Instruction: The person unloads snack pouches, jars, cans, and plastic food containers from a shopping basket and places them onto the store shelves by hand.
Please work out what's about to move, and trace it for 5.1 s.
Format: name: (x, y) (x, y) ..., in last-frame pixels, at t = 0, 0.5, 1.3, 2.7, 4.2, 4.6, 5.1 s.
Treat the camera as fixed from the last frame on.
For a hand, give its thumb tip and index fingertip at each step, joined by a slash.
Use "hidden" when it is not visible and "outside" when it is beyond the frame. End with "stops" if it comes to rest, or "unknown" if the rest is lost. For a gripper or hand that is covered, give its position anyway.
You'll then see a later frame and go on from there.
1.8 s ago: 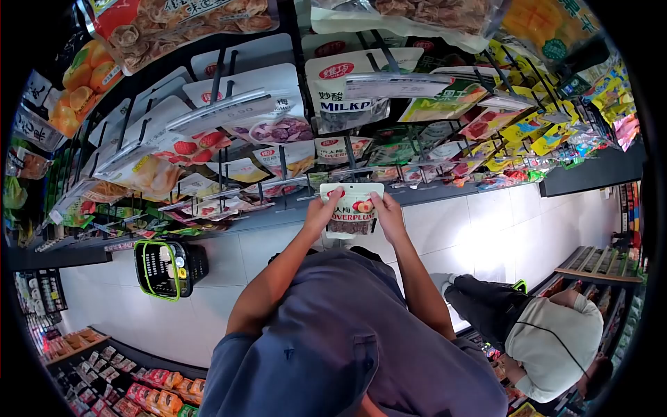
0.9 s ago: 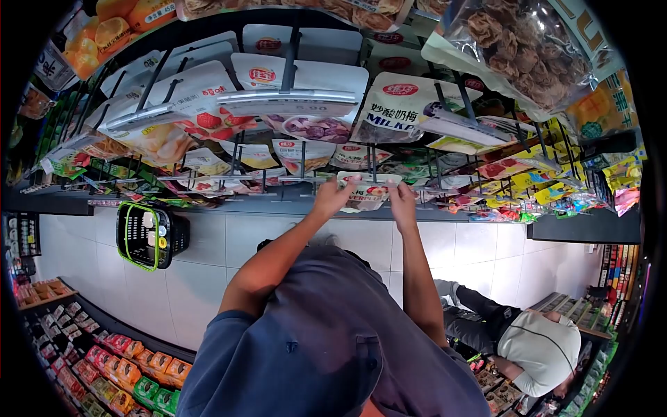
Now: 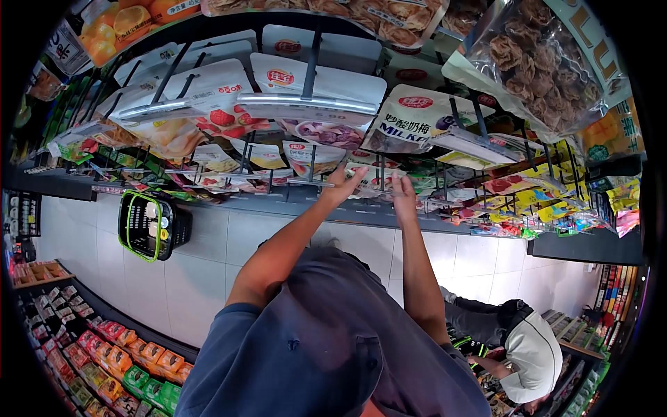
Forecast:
white dried plum pouch: (375, 181) (373, 179) (332, 181) hidden hidden hidden hidden
blue plum snack pouch: hidden hidden hidden (144, 240) (154, 224) (164, 223) (124, 229)
left hand: (365, 170)/(350, 165) (366, 170)/(356, 165) (261, 283)/(260, 291) (210, 330)/(216, 328) (146, 285)/(149, 282) (142, 284)/(145, 281) (137, 273)/(133, 264)
right hand: (396, 173)/(389, 178) (397, 171)/(391, 169) (374, 262)/(376, 267) (247, 271)/(253, 269) (161, 220)/(164, 218) (169, 222)/(174, 216) (131, 225)/(132, 227)

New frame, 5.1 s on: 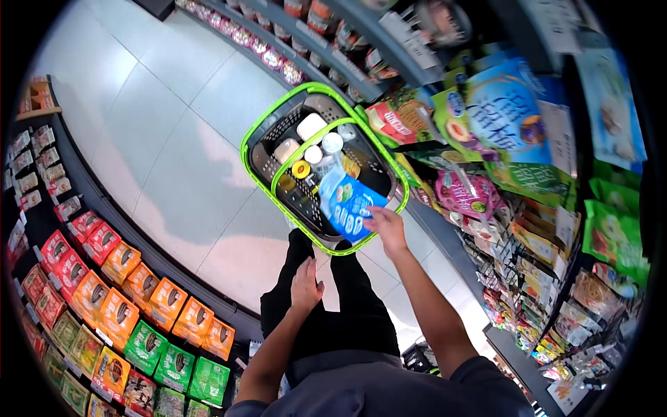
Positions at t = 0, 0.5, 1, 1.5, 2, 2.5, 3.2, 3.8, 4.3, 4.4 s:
blue plum snack pouch: (350, 205) (416, 308) (472, 348) (471, 349) (477, 347) (507, 284) (527, 270) (609, 284) (622, 275) (629, 262)
left hand: (322, 282)/(315, 260) (375, 312)/(394, 295) (460, 360)/(458, 345) (451, 375)/(449, 351) (436, 394)/(449, 346) (450, 328)/(437, 261) (487, 334)/(500, 271) (530, 371)/(611, 309) unknown
right hand: (374, 211)/(367, 209) (448, 302)/(438, 296) (486, 353)/(473, 337) (471, 369)/(460, 352) (462, 375)/(455, 354) (481, 346)/(476, 327) (536, 328)/(554, 278) (560, 374)/(601, 285) (607, 303)/(595, 281) (621, 288)/(608, 263)

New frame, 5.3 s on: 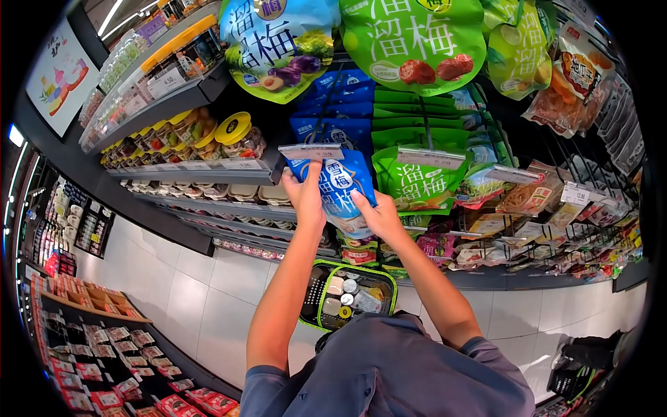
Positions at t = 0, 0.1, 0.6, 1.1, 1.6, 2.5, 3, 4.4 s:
blue plum snack pouch: (340, 191) (340, 191) (339, 192) (339, 193) (340, 187) (336, 176) stops
left hand: (317, 159)/(302, 163) (317, 158)/(303, 160) (307, 156)/(304, 161) (308, 153)/(305, 156) (310, 152)/(306, 144) (341, 322)/(336, 321) (372, 353)/(369, 351) (349, 343)/(349, 347)
right hand: (354, 193)/(352, 196) (355, 191)/(352, 195) (353, 190)/(349, 193) (356, 187)/(349, 192) (358, 222)/(371, 204) (412, 311)/(411, 313) (378, 297)/(380, 299) (351, 319)/(352, 308)

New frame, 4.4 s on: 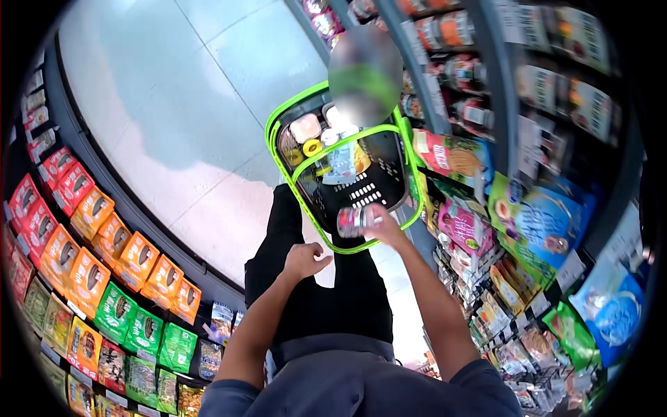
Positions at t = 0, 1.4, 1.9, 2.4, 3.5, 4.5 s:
clear jar with pink label: (357, 221) (451, 377) (430, 391) outside hidden hidden
left hand: (328, 258)/(318, 253) (449, 385)/(451, 374) (428, 409)/(430, 393) outside/(312, 413) unknown
right hand: (360, 232)/(367, 206) (460, 378)/(458, 361) (444, 384)/(436, 365) outside/(339, 397) unknown

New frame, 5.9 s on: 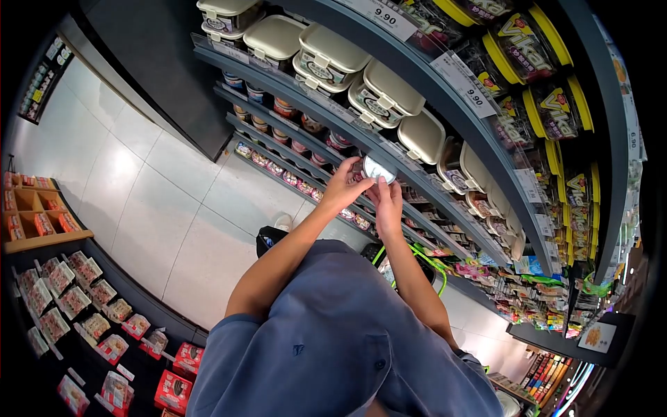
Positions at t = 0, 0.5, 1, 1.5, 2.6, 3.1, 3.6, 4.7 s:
left hand: (371, 179)/(357, 159) (374, 183)/(360, 150) (374, 178)/(360, 148) (375, 183)/(362, 148) (304, 297)/(300, 294) (322, 337)/(319, 334) (310, 344)/(312, 343) (388, 339)/(385, 339)
right hand: (385, 178)/(381, 174) (376, 175)/(379, 166) (377, 170)/(379, 163) (373, 170)/(375, 165) (368, 308)/(366, 311) (377, 335)/(375, 335) (396, 345)/(394, 344) (387, 267)/(387, 267)

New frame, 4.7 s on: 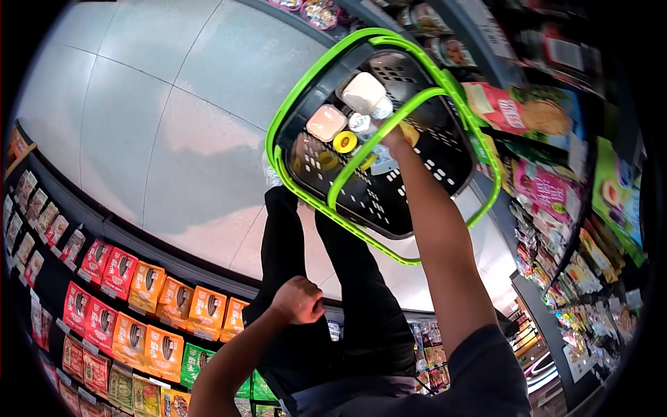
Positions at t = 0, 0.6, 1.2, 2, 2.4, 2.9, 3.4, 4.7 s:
white-lidded plastic food container with purple label: (363, 93) (360, 92) (361, 104) (398, 332) outside hidden hidden hidden
left hand: (320, 304)/(312, 301) (310, 298)/(303, 295) (309, 296)/(305, 292) (365, 333)/(358, 301) outside/(304, 416) unknown
right hand: (372, 121)/(374, 124) (364, 90)/(367, 96) (374, 101)/(367, 106) (428, 310)/(396, 292) outside/(334, 409) unknown

